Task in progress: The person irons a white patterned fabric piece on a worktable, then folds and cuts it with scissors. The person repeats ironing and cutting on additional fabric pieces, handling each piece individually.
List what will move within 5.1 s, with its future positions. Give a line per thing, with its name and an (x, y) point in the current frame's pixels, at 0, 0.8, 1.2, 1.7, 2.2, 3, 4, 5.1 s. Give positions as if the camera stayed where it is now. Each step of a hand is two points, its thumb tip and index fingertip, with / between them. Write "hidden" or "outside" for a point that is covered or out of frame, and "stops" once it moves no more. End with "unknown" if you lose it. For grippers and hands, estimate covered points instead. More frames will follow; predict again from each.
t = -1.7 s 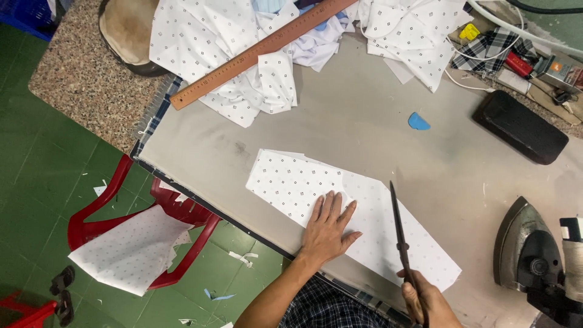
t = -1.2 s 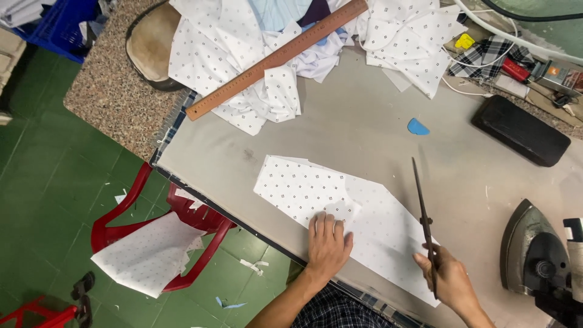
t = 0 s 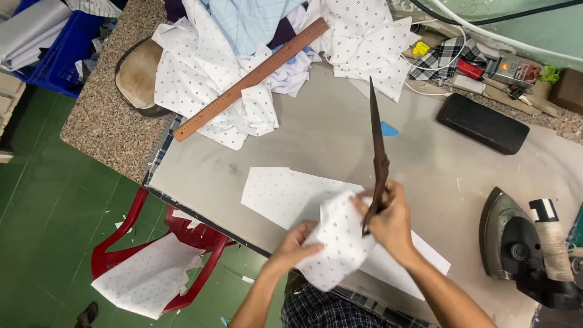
large dark tailor's scissors: (381, 164) (409, 271) (411, 283) (407, 287) (397, 275) (388, 270) (388, 274) (386, 278)
white patterned fabric piece: (337, 239) (323, 214) (330, 206) (324, 219) (323, 217) stops
left hand: (324, 249)/(321, 226) (345, 238)/(341, 206) (352, 232)/(346, 199) (347, 246)/(342, 214) (342, 222)/(344, 197) stops
right hand: (353, 200)/(377, 185) (408, 316)/(404, 301) (412, 324)/(409, 315) (420, 325)/(414, 307) (409, 314)/(400, 311) (397, 305)/(395, 311) (393, 306)/(393, 296) (388, 311)/(391, 308)

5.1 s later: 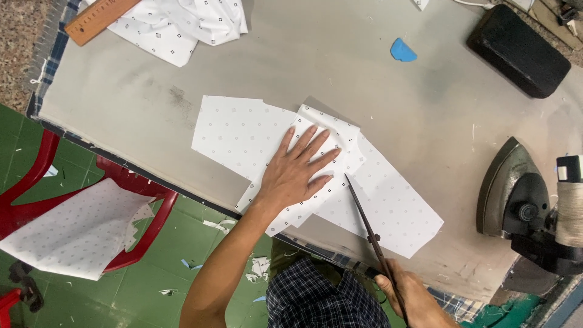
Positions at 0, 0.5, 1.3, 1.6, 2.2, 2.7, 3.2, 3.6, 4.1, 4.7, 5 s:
large dark tailor's scissors: (373, 239) (374, 233) (372, 229) (372, 228) (369, 229) (362, 232) (354, 234) (347, 233) (343, 230) (337, 226) (333, 226)
right hand: (375, 276)/(375, 269) (380, 273)/(373, 257) (380, 271)/(376, 267) (381, 269)/(373, 264) (375, 269)/(370, 267) (365, 271)/(358, 269) (352, 271)/(344, 269) (338, 270)/(332, 268) (337, 268)/(326, 264) (326, 260)/(317, 255) (322, 261)/(311, 257)

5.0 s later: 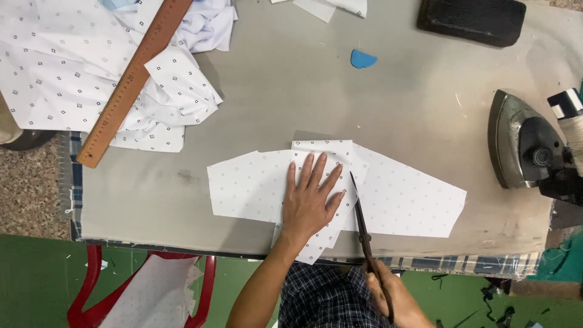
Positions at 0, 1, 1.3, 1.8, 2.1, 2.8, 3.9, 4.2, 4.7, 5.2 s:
large dark tailor's scissors: (364, 238) (421, 122) (405, 106) stops
white patterned fabric piece: (321, 196) (305, 180) (300, 182) (314, 255) (342, 212) (341, 169) (247, 317) outside (157, 309) (157, 309)
left hand: (343, 191)/(341, 164) (366, 206)/(354, 199) (329, 235)/(321, 237) outside (268, 210)/(270, 216) (307, 219)/(282, 193) outside outside outside (148, 298)/(115, 298)
right hand: (367, 273)/(356, 270) (426, 161)/(437, 130) (426, 143)/(424, 119) (386, 298)/(380, 295) (459, 243)/(449, 222) (417, 235)/(437, 209) (220, 316)/(223, 307) (92, 327)/(93, 327) (165, 321)/(150, 323) (226, 304)/(221, 293)

